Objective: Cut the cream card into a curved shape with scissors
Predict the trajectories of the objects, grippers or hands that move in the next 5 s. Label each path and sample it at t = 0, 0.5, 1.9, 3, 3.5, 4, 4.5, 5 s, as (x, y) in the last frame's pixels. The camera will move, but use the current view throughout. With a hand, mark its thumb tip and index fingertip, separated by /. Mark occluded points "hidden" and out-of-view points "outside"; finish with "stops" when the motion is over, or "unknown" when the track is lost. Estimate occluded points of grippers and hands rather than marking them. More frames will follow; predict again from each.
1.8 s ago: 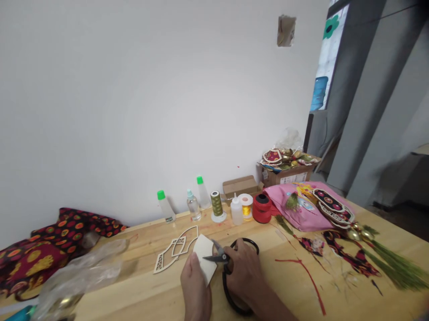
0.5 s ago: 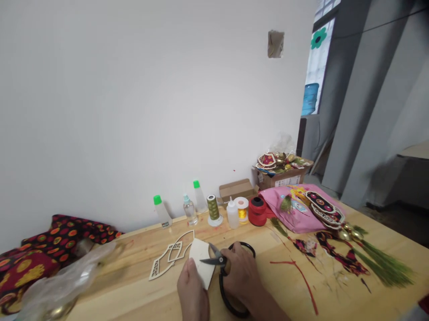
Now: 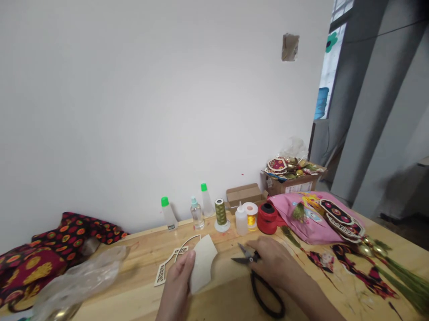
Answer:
cream fan-shaped card: (202, 262) (211, 260) (213, 250) (209, 259) (211, 259) (212, 257) (207, 257) (200, 268)
left hand: (195, 250)/(204, 244) (217, 262)/(218, 251) (197, 255)/(198, 239) (211, 263)/(204, 249) (216, 268)/(215, 253) (218, 264)/(217, 251) (201, 261)/(191, 247) (193, 259)/(191, 254)
right hand: (251, 260)/(244, 246) (220, 248)/(224, 265) (226, 245)/(219, 241) (223, 252)/(217, 246) (219, 258)/(219, 262) (220, 257)/(219, 259) (267, 259)/(264, 268) (255, 285)/(252, 260)

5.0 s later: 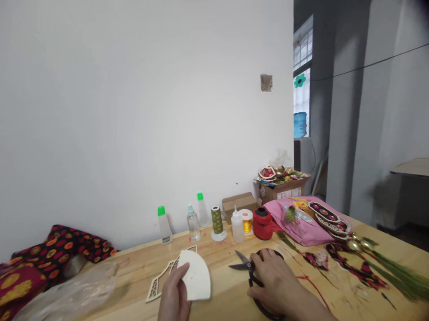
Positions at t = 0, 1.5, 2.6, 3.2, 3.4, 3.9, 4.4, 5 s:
black-handled scissors: (254, 271) (233, 268) (233, 273) (233, 267) (234, 271) stops
left hand: (191, 263)/(188, 259) (214, 274)/(205, 256) (209, 275)/(203, 258) stops
right hand: (254, 289)/(250, 263) (236, 274)/(226, 263) (233, 278)/(223, 265) (232, 274)/(225, 262) (232, 274)/(225, 263) (232, 280)/(223, 266) stops

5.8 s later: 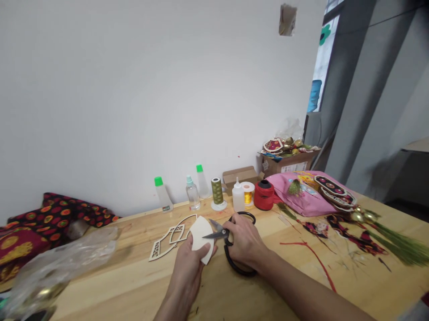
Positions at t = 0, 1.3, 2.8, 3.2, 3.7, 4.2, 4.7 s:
black-handled scissors: (230, 238) (234, 234) (236, 231) (230, 237) (232, 238) (233, 235) (234, 234)
right hand: (227, 244)/(223, 234) (234, 237)/(228, 227) (233, 235)/(227, 225) (231, 237)/(225, 227) (230, 243)/(224, 232) stops

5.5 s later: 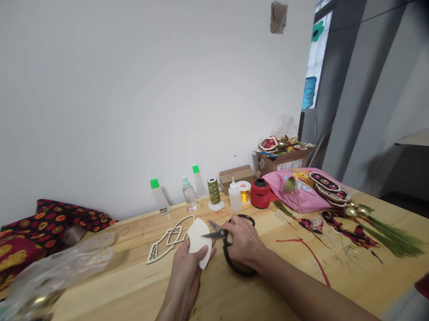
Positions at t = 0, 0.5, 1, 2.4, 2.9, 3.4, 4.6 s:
cream fan-shaped card: (200, 240) (200, 240) (199, 238) (197, 239) (197, 240) (200, 241) (212, 239)
black-handled scissors: (229, 238) (230, 235) (228, 240) (227, 239) (228, 244) (238, 224) (236, 233)
left hand: (210, 247)/(203, 231) (209, 246)/(203, 231) (209, 245)/(203, 229) (207, 246)/(201, 229) (209, 248)/(203, 232) (210, 247)/(203, 230) (217, 238)/(217, 232)
right hand: (228, 243)/(222, 233) (228, 242)/(222, 233) (226, 245)/(221, 235) (227, 248)/(220, 236) (228, 245)/(221, 235) (237, 231)/(228, 221) (220, 233)/(212, 216)

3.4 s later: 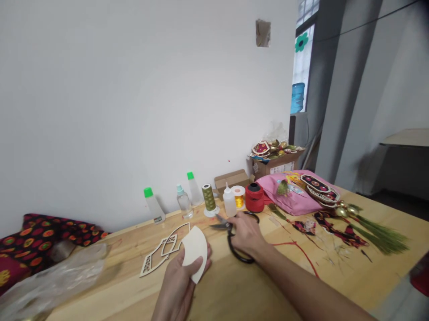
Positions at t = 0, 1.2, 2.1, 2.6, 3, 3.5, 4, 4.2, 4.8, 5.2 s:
cream fan-shaped card: (196, 251) (207, 248) (211, 247) (192, 236) (190, 238) (189, 237) (192, 238) stops
black-handled scissors: (233, 231) (230, 240) (235, 236) (226, 237) (221, 243) (219, 251) (235, 237) (235, 240) (223, 239) (222, 244)
left hand: (206, 256)/(198, 239) (212, 246)/(212, 241) (210, 242)/(216, 234) (197, 241)/(191, 226) (196, 241)/(191, 226) (196, 242)/(191, 228) (196, 242)/(191, 226) (191, 238)/(192, 227) (197, 241)/(195, 231) (196, 240)/(194, 229)
right hand: (233, 238)/(224, 229) (214, 241)/(207, 225) (216, 236)/(212, 222) (228, 238)/(219, 232) (224, 244)/(218, 240) (222, 249)/(215, 249) (220, 231)/(218, 225) (220, 238)/(217, 224) (224, 241)/(217, 233) (222, 245)/(217, 240)

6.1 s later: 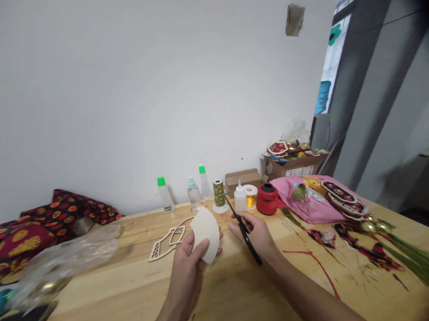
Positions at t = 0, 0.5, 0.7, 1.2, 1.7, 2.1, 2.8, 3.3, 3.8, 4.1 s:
cream fan-shaped card: (206, 233) (211, 243) (217, 251) (222, 236) (205, 226) (204, 223) (208, 227) (209, 227) (207, 228) (205, 227)
black-handled scissors: (244, 232) (238, 233) (239, 230) (245, 225) (243, 220) (236, 232) (236, 236) (239, 226) (234, 242) (232, 238)
left hand: (209, 237)/(205, 220) (208, 232)/(216, 232) (208, 233)/(219, 237) (227, 253)/(221, 223) (208, 236)/(200, 222) (208, 234)/(199, 222) (211, 236)/(204, 225) (212, 237)/(204, 229) (213, 238)/(205, 230) (211, 236)/(204, 225)
right hand: (229, 226)/(230, 217) (228, 225)/(225, 225) (227, 233)/(226, 221) (233, 223)/(234, 214) (247, 209)/(231, 212) (241, 239)/(225, 219) (229, 240)/(225, 224) (232, 235)/(227, 221) (232, 241)/(225, 228) (230, 241)/(224, 227)

